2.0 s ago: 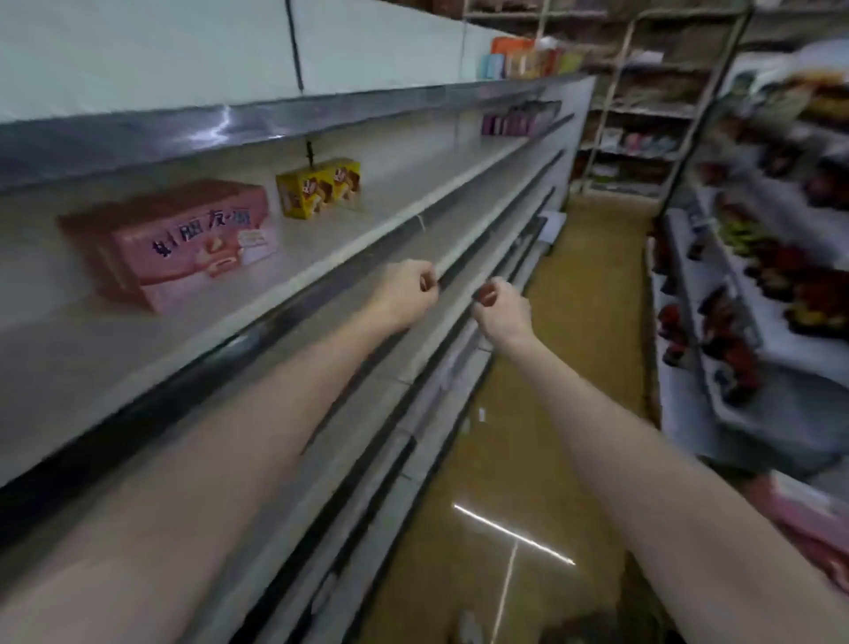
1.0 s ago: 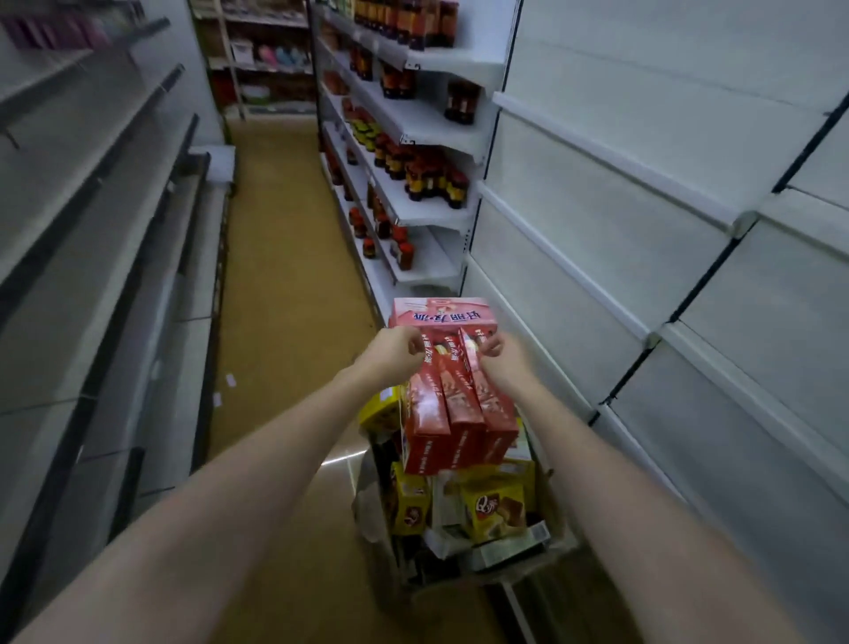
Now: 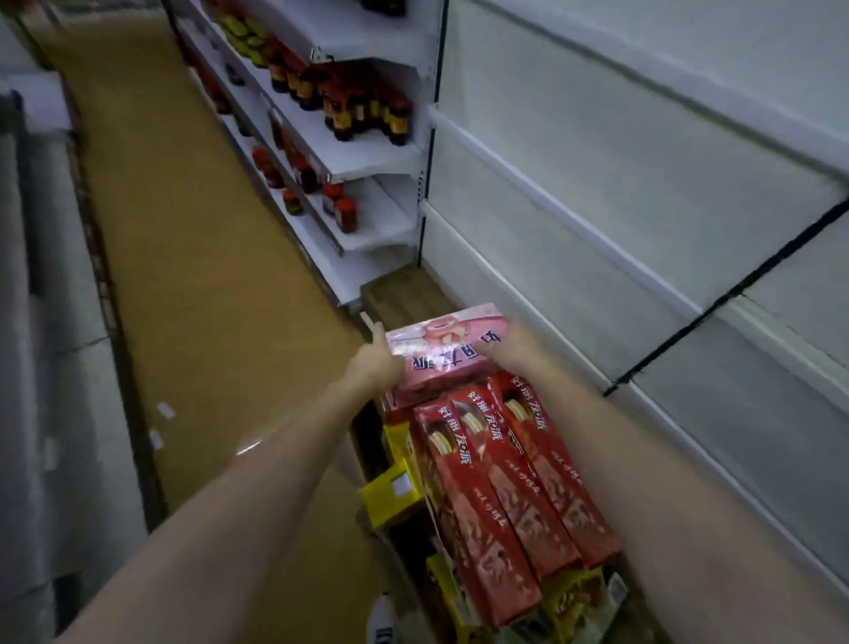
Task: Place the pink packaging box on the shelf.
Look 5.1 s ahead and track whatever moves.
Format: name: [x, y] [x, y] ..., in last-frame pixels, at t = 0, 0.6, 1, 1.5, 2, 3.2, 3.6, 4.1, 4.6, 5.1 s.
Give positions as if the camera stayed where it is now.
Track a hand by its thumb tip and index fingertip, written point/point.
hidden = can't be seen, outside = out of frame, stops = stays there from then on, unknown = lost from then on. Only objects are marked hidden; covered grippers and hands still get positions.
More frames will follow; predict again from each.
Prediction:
pink Orion pie box: [447, 345] [391, 316] [170, 390] outside hidden hidden hidden hidden hidden hidden
left hand: [401, 357]/[376, 323] [339, 326]/[306, 304] [27, 490]/outside unknown
right hand: [462, 346]/[496, 336] [436, 326]/[455, 313] [264, 408]/[282, 372] outside unknown

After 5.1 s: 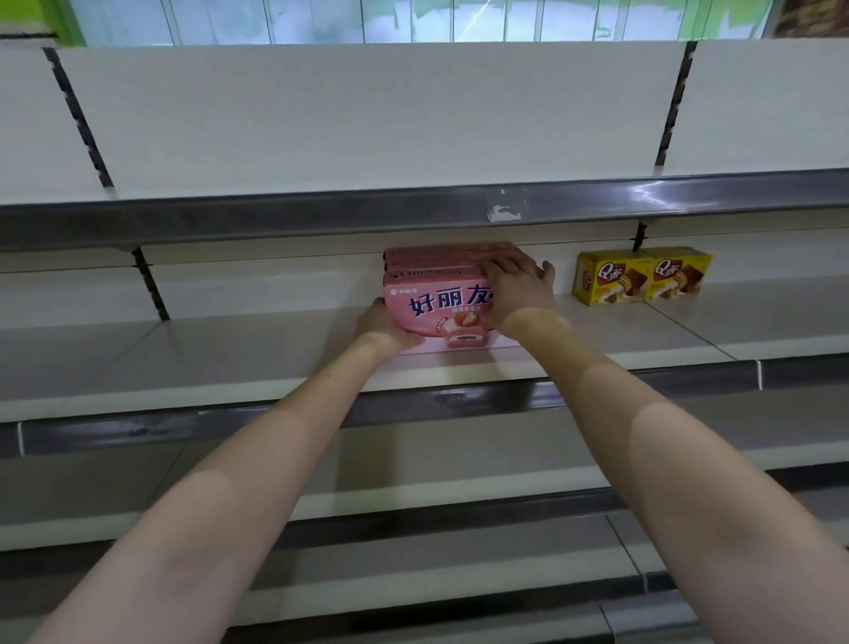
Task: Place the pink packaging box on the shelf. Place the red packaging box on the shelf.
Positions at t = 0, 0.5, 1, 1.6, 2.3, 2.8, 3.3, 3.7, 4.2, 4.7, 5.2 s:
red Orion choco pie box: hidden hidden hidden hidden hidden hidden hidden hidden outside outside [164, 360]
left hand: [425, 342]/[411, 317] [410, 336]/[406, 332] [573, 512]/[560, 512] unknown
right hand: [481, 307]/[484, 261] [506, 318]/[531, 271] [653, 530]/[669, 508] unknown

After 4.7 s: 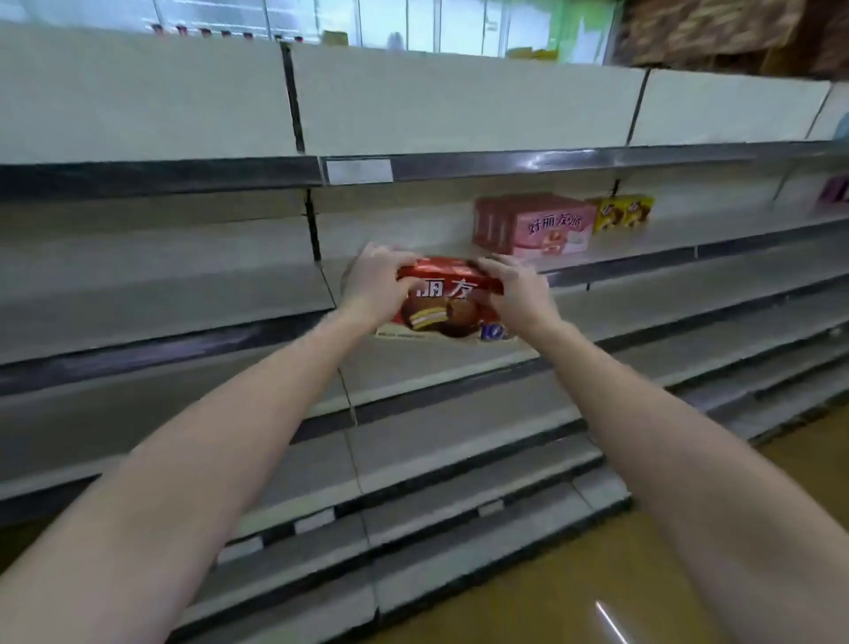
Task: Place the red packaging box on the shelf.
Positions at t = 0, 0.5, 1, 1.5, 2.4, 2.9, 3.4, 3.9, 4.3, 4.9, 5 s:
red Orion choco pie box: [446, 300] [445, 252] [427, 249] [430, 232] [442, 225] stops
left hand: [422, 278]/[420, 255] [437, 236]/[422, 215] [422, 251]/[405, 217] [422, 244]/[407, 208] [432, 232]/[429, 210] [465, 259]/[466, 241] [522, 317]/[520, 311] [686, 460]/[685, 452] outside outside outside
right hand: [472, 292]/[473, 257] [472, 240]/[464, 210] [452, 235]/[444, 215] [446, 242]/[451, 204] [470, 236]/[463, 211] [510, 265]/[498, 241] [589, 334]/[583, 310] [774, 514]/[774, 510] outside outside outside

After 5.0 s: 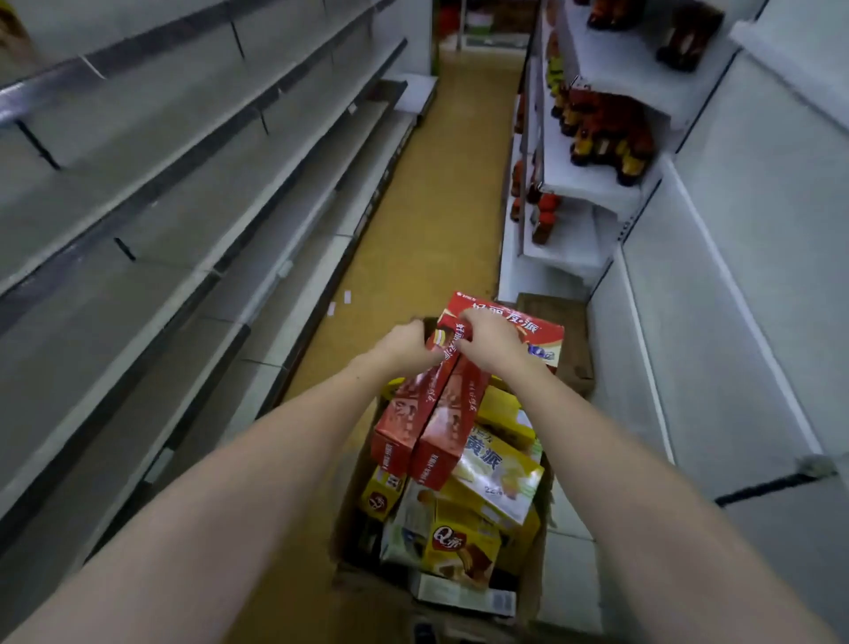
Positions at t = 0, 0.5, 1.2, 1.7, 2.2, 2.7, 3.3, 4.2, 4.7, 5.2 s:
red Orion choco pie box: [409, 409] [405, 402] [299, 398] outside outside outside outside outside outside outside
left hand: [445, 353]/[431, 337] [451, 370]/[430, 362] [331, 347]/[321, 335] [30, 417]/[37, 381] outside unknown
right hand: [455, 340]/[462, 316] [440, 333]/[446, 318] [340, 338]/[333, 301] [81, 394]/[36, 350] outside outside outside outside outside outside

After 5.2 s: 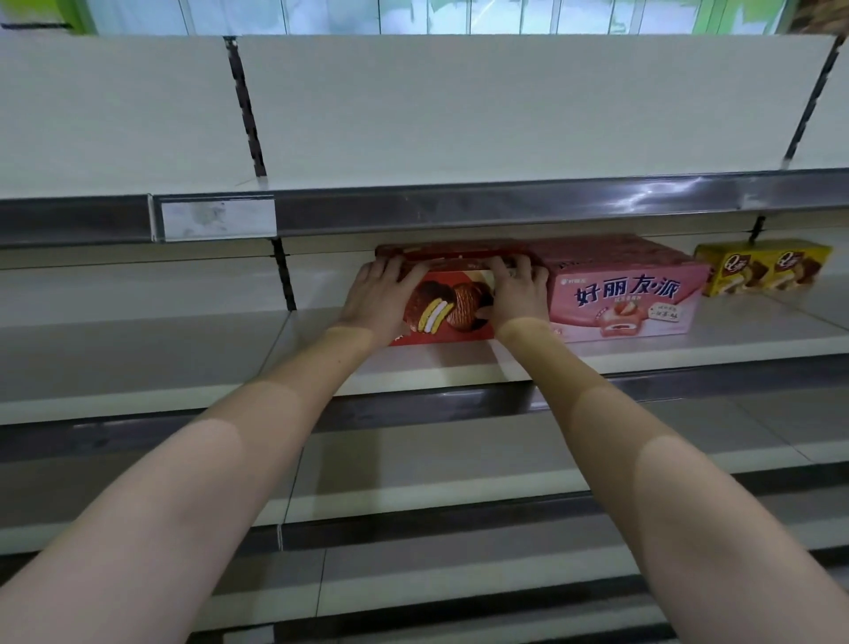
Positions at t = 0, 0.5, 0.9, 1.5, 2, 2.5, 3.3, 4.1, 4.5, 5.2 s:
red Orion choco pie box: [448, 303] [400, 308] [337, 331] [297, 334] [285, 328] [354, 320] [442, 297] [445, 292] [456, 290] [470, 284]
left hand: [411, 326]/[421, 264] [397, 287]/[405, 260] [339, 283]/[323, 289] [251, 317]/[258, 285] [217, 315]/[246, 284] [315, 307]/[327, 272] [422, 319]/[424, 251] [429, 316]/[423, 249] [411, 302]/[422, 272] [509, 539]/[512, 542]
right hand: [481, 312]/[493, 264] [435, 320]/[450, 283] [341, 352]/[335, 324] [314, 328]/[338, 285] [308, 325]/[317, 279] [364, 309]/[377, 266] [471, 302]/[480, 253] [467, 306]/[478, 245] [483, 310]/[491, 277] [598, 584]/[619, 543]

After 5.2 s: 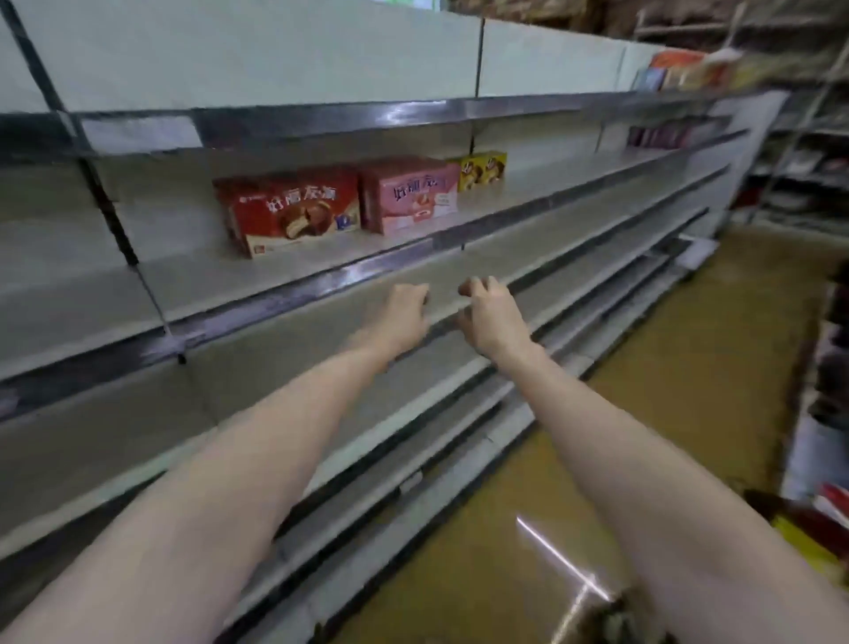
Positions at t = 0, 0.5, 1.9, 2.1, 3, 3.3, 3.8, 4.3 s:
red Orion choco pie box: hidden outside [758, 524] [648, 489] [274, 418] [209, 377] [255, 288] [308, 214]
left hand: [421, 312]/[423, 313] [671, 497]/[668, 486] [757, 517]/[742, 469] [642, 479]/[635, 432] [228, 426]/[196, 386] [158, 342]/[111, 323] [212, 249]/[162, 245] [257, 187]/[199, 192]
right hand: [465, 314]/[468, 295] [731, 537]/[738, 515] [798, 503]/[766, 451] [687, 468]/[657, 414] [323, 398]/[323, 340] [280, 347]/[285, 295] [312, 278]/[341, 221] [337, 230]/[371, 190]

